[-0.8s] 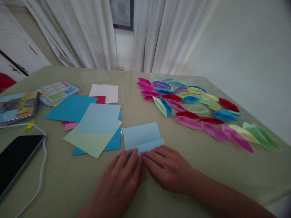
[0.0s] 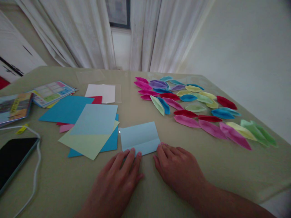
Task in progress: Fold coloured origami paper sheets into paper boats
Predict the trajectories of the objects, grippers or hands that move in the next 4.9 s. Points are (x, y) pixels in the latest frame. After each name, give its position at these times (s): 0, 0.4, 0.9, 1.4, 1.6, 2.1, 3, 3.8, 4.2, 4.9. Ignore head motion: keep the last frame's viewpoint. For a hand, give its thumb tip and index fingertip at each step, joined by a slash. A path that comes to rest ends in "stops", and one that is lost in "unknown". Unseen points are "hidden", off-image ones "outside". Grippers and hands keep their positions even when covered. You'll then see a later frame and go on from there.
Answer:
light blue origami paper with creases: (140, 139) (138, 142) (146, 156) (143, 151) (142, 150) (142, 150) (146, 150) (146, 149) stops
left hand: (139, 170)/(141, 155) (138, 165)/(142, 162) (134, 167)/(140, 153) (134, 162)/(138, 153) (134, 156)/(138, 151) (137, 161)/(139, 150) (135, 155)/(135, 156) (124, 174)/(142, 157) (125, 173)/(142, 157) (142, 173)/(143, 157)
right hand: (158, 153)/(157, 152) (145, 152)/(149, 149) (150, 146)/(144, 143) (147, 167)/(144, 153) (146, 174)/(142, 152) (146, 175)/(141, 152) (153, 160)/(156, 162) (152, 154)/(154, 156) (152, 153)/(152, 155) (158, 153)/(158, 151)

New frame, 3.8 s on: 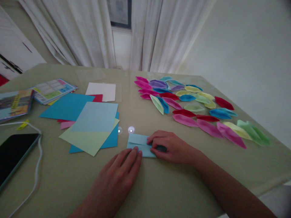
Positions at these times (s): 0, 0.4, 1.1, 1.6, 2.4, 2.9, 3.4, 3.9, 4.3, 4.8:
left hand: (124, 170)/(141, 154) (125, 169)/(142, 154) (141, 169)/(143, 154) (140, 170)/(143, 153) (142, 175)/(146, 154) (142, 174)/(145, 153) (148, 184)/(148, 155) (147, 179)/(148, 154) (143, 178)/(149, 155) (127, 148)/(126, 148)
right hand: (151, 151)/(153, 153) (151, 150)/(151, 152) (157, 150)/(157, 149) (158, 150)/(162, 148) (158, 151)/(162, 147) (159, 148)/(161, 147) (155, 155)/(155, 156) (164, 178)/(162, 160) (152, 139)/(156, 136) (149, 151)/(148, 136)

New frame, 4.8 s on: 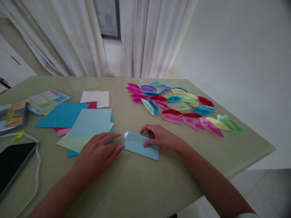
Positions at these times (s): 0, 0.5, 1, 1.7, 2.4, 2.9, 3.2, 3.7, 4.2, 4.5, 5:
light blue origami paper with creases: (142, 145) (139, 150) (137, 150) (137, 150) (130, 144) stops
left hand: (122, 147)/(121, 147) (125, 141)/(125, 141) (128, 143)/(126, 143) (124, 139)/(125, 144) (116, 132)/(116, 136) (115, 132)/(116, 135) (115, 133)/(115, 135) (116, 134)/(115, 136) (114, 133)/(114, 137) (115, 133)/(114, 137) (114, 133)/(112, 137)
right hand: (143, 148)/(141, 135) (138, 149)/(143, 146) (137, 149)/(144, 149) (137, 149)/(145, 149) (140, 149)/(147, 148) (141, 149)/(146, 149) (140, 150)/(145, 149) (140, 152)/(146, 154) (140, 151)/(147, 152) (141, 151)/(146, 152) (139, 146)/(147, 149)

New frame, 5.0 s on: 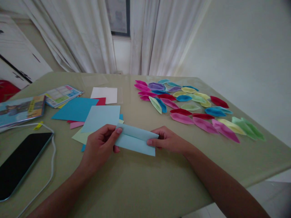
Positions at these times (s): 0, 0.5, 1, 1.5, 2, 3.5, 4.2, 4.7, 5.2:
light blue origami paper with creases: (136, 140) (140, 133) (140, 135) (143, 147) (140, 152) (129, 147) (127, 146) (127, 168) (126, 152)
left hand: (123, 129)/(120, 134) (128, 134)/(128, 132) (123, 138)/(131, 135) (139, 152)/(142, 138) (147, 158)/(148, 154) (134, 146)/(144, 140) (90, 119)/(109, 124) (143, 157)/(152, 146) (118, 136)/(131, 143)
right hand: (147, 144)/(154, 148) (152, 128)/(150, 127) (155, 124)/(151, 124) (153, 132)/(152, 137) (149, 141)/(149, 143) (140, 153)/(135, 163) (139, 154)/(138, 167) (137, 171)/(139, 181) (139, 160)/(152, 173)

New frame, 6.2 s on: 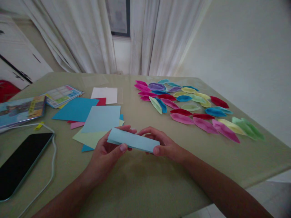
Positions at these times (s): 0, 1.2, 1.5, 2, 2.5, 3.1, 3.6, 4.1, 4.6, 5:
light blue origami paper with creases: (134, 140) (138, 141) (138, 135) (142, 135) (142, 134) (141, 130) (139, 130) (139, 131) (137, 130) (137, 130)
left hand: (128, 141)/(129, 129) (129, 139)/(128, 123) (130, 138)/(128, 119) (130, 140)/(135, 135) (132, 143)/(134, 135) (133, 145)/(129, 142) (130, 143)/(131, 136) (129, 147)/(136, 145) (127, 154)/(139, 152) (127, 153)/(140, 152)
right hand: (151, 153)/(139, 137) (145, 136)/(142, 133) (144, 143)/(141, 129) (150, 132)/(145, 123) (140, 156)/(140, 142) (141, 147)/(141, 148) (141, 149)/(138, 144) (145, 147)/(141, 144) (144, 148)/(143, 148) (144, 145)/(144, 145)

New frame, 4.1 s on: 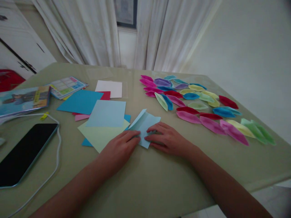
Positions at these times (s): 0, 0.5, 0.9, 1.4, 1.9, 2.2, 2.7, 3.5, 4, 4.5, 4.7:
left hand: (133, 142)/(140, 141) (131, 149)/(144, 148) (131, 149)/(144, 148) (133, 147)/(144, 146) (133, 148)/(143, 148) (132, 148)/(142, 149) (126, 146)/(141, 146) (133, 147)/(144, 147) (133, 149)/(145, 146) (132, 149)/(148, 144) (130, 149)/(147, 147)
right hand: (150, 144)/(145, 140) (149, 145)/(148, 145) (149, 141)/(149, 141) (148, 140)/(149, 139) (148, 138)/(150, 139) (147, 139)/(150, 139) (147, 139)/(149, 139) (148, 138)/(148, 136) (147, 140)/(149, 133) (151, 138)/(152, 130) (155, 131)/(153, 128)

